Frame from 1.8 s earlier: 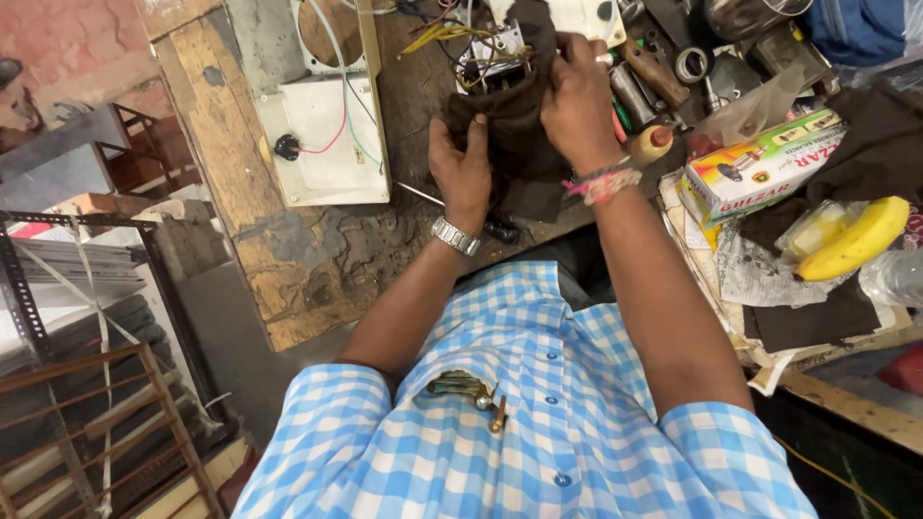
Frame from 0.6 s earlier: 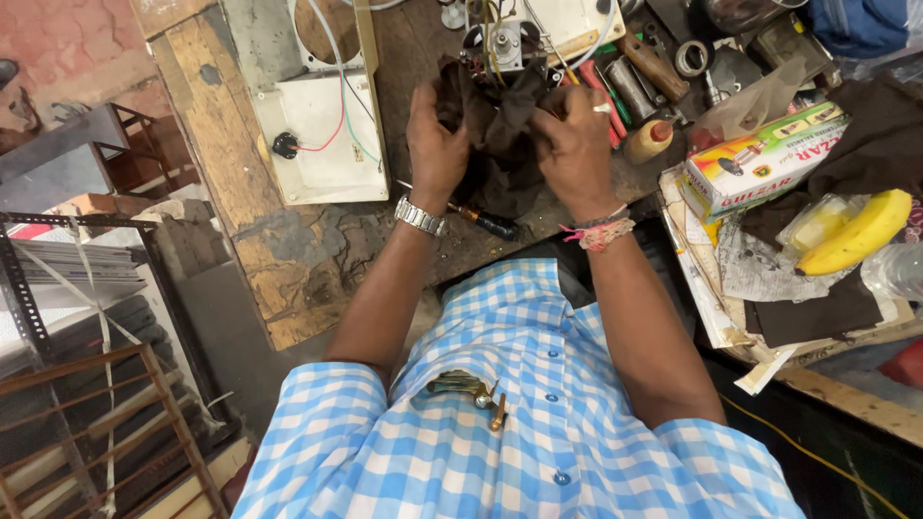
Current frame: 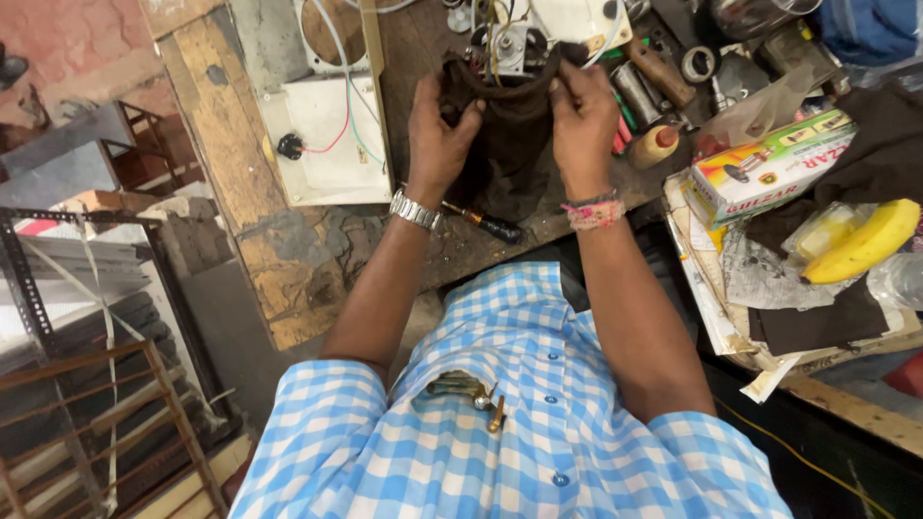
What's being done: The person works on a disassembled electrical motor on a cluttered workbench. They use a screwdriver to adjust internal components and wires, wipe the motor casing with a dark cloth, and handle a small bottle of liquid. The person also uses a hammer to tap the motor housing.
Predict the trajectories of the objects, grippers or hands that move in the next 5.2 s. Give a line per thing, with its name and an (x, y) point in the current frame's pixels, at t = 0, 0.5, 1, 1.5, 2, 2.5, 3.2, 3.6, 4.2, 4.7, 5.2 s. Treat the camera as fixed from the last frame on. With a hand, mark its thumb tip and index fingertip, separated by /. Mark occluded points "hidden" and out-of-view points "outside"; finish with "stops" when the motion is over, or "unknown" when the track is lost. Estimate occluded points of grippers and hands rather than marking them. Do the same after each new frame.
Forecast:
dark brown cloth: (508, 137) (496, 133) (508, 131) (512, 135) (517, 136) (504, 122) (499, 153) (498, 155) (497, 158) (438, 112) (432, 110)
electric motor with wires: (509, 61) (515, 61) (522, 62) (519, 58) (512, 60) (512, 63) (508, 94) stops
left hand: (477, 104)/(454, 79) (471, 99)/(449, 75) (473, 95)/(457, 59) (467, 99)/(440, 89) (490, 108)/(458, 112) (485, 119)/(455, 105) (479, 124)/(468, 109) (486, 146)/(476, 138) (477, 164)/(473, 148) (424, 109)/(404, 85) (459, 154)/(469, 125)
right hand: (555, 84)/(558, 53) (519, 134)/(535, 118) (563, 90)/(576, 65) (573, 103)/(586, 94) (542, 97)/(548, 68) (523, 128)/(556, 95) (522, 146)/(537, 132) (516, 155)/(530, 143) (512, 178)/(522, 160) (487, 248)/(481, 216) (488, 261)/(485, 245)

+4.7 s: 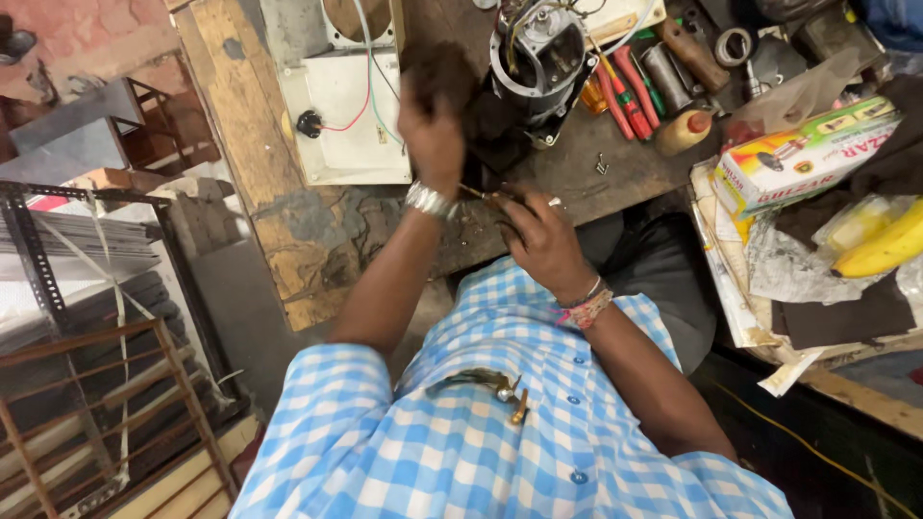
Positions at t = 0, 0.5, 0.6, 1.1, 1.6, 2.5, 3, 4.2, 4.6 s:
dark brown cloth: (454, 94) (449, 90) (448, 95) (453, 99) (437, 115) (422, 132) (422, 132) (419, 105) (422, 117)
black-handled screwdriver: (487, 200) (492, 204) (497, 208) (485, 203) (490, 207) (504, 210) (504, 210) (486, 198) (525, 203)
left hand: (440, 91)/(421, 65) (475, 135)/(485, 106) (492, 144)/(506, 121) (453, 132)/(465, 103) (410, 119)/(420, 89) (496, 207)/(495, 181) (499, 222)/(494, 196) (460, 167)/(459, 128) (445, 163)/(454, 143)
right hand: (501, 229)/(496, 197) (502, 243)/(500, 227) (504, 246)/(498, 231) (504, 250)/(499, 237) (505, 249)/(498, 237) (598, 178)/(612, 138) (587, 197)/(578, 177) (520, 217)/(508, 185) (551, 229)/(547, 211)

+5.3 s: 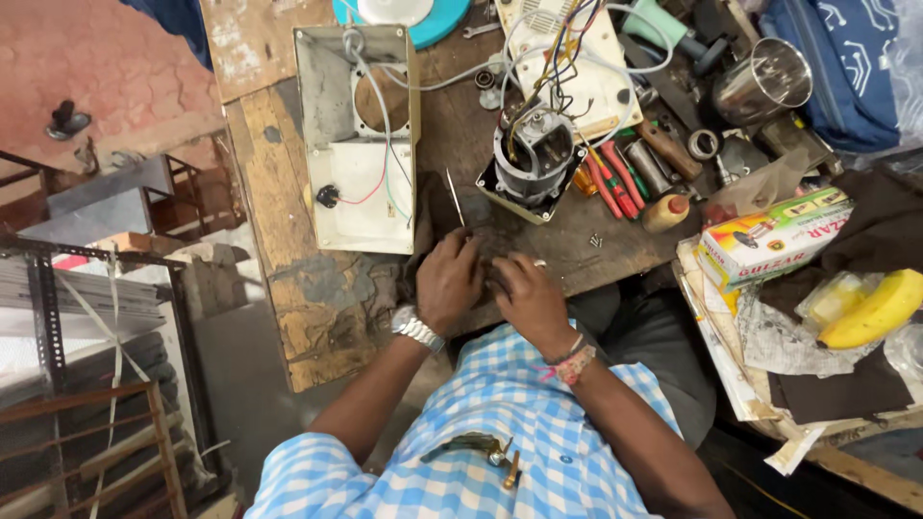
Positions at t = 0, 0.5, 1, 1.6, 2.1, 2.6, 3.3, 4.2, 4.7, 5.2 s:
dark brown cloth: (431, 234) (436, 272) stops
black-handled screwdriver: (463, 222) (479, 236) stops
left hand: (481, 261)/(479, 235) (604, 342)/(625, 304) (536, 283)/(547, 246) (409, 168)/(426, 159) (444, 173)/(447, 166) (547, 182)/(545, 159) (554, 168)/(556, 154) (564, 170)/(548, 161) (563, 163)/(546, 159) (567, 167)/(553, 155)
right hand: (491, 284)/(493, 259) (579, 241)/(522, 241) (481, 329)/(478, 268) (546, 265)/(539, 251) (535, 268)/(530, 257) stops

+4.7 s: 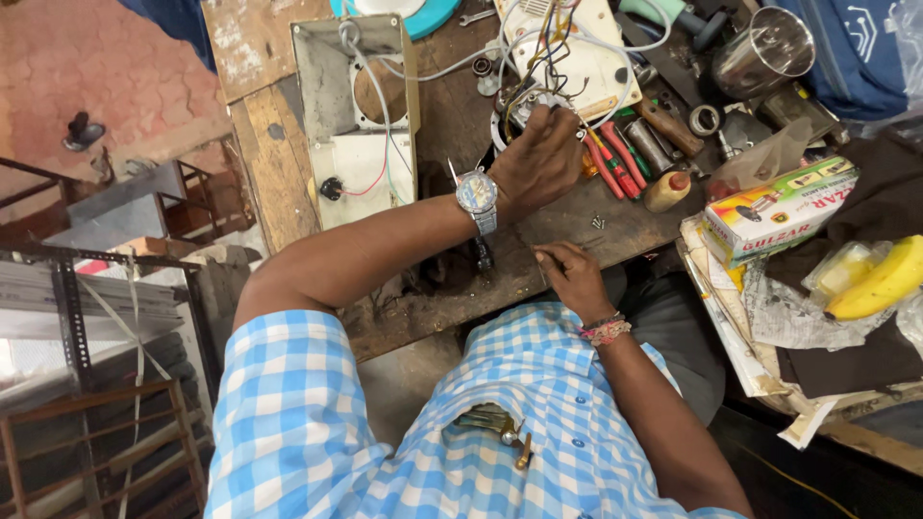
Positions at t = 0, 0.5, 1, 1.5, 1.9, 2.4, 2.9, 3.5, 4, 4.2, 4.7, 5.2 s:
left hand: (564, 150)/(546, 146) (568, 154)/(554, 142) (568, 157)/(557, 131) (562, 157)/(550, 137) (559, 152)/(545, 137) (489, 54)/(485, 56) (511, 86)/(502, 91) (512, 83)/(498, 91) (515, 85)/(499, 90) (514, 82)/(504, 90) (513, 81)/(507, 88) (501, 86)/(496, 81)

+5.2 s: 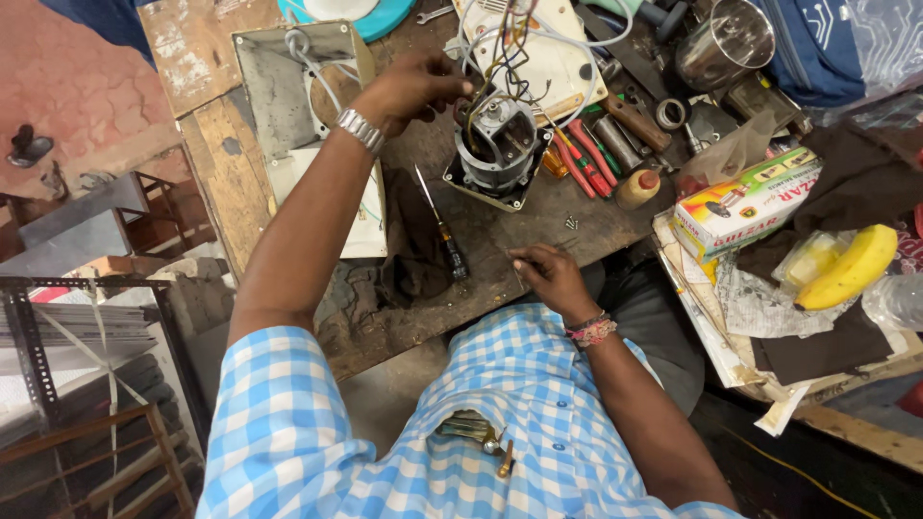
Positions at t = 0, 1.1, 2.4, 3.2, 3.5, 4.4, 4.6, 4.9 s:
electric motor with wires: (498, 144) (496, 142) (510, 140) (518, 135) (521, 123) (513, 139) stops
left hand: (466, 91)/(461, 85) (459, 91)/(466, 81) (510, 150)/(515, 134) (513, 142)/(515, 121) (507, 124)/(510, 105) (506, 135)/(510, 117) stops
right hand: (517, 266)/(512, 254) (534, 159)/(542, 146) (533, 163)/(545, 161) (535, 167)/(544, 164) (531, 149)/(551, 133) (537, 164)/(538, 135) (527, 169)/(543, 154) (529, 165)/(539, 157)

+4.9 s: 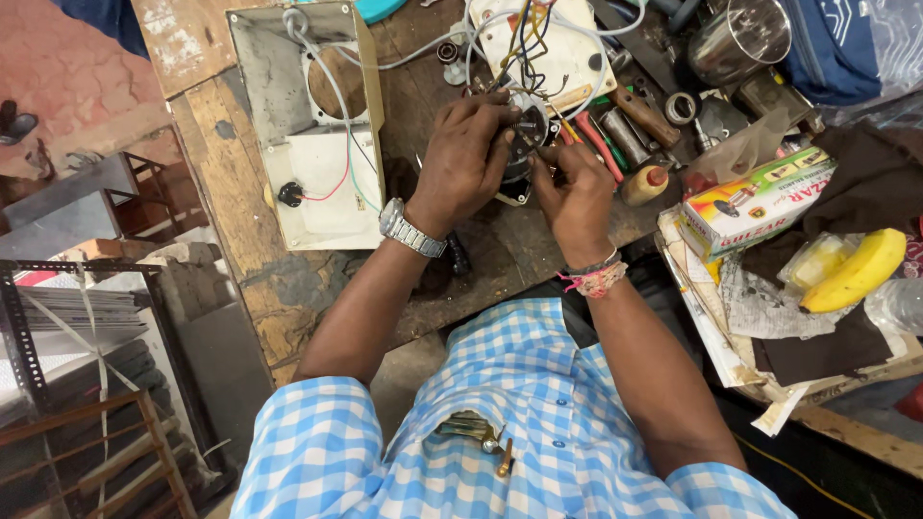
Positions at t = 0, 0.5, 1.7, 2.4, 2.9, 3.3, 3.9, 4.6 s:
dark brown cloth: (428, 267) (428, 267) (428, 267) (428, 267) (428, 267) (428, 267) (415, 223) (465, 242)
left hand: (509, 136)/(511, 117) (510, 140)/(514, 117) (519, 137)/(519, 111) (524, 172)/(522, 158) (529, 207)/(538, 209) (453, 180)/(448, 185) (439, 273)/(417, 232) (478, 291)/(456, 274)
right hand: (533, 162)/(543, 154) (541, 168)/(548, 159) (538, 158)/(543, 149) (580, 181)/(578, 171) (548, 216)/(551, 206) (526, 238)/(525, 222) (483, 276)/(478, 260) (481, 262)/(468, 238)

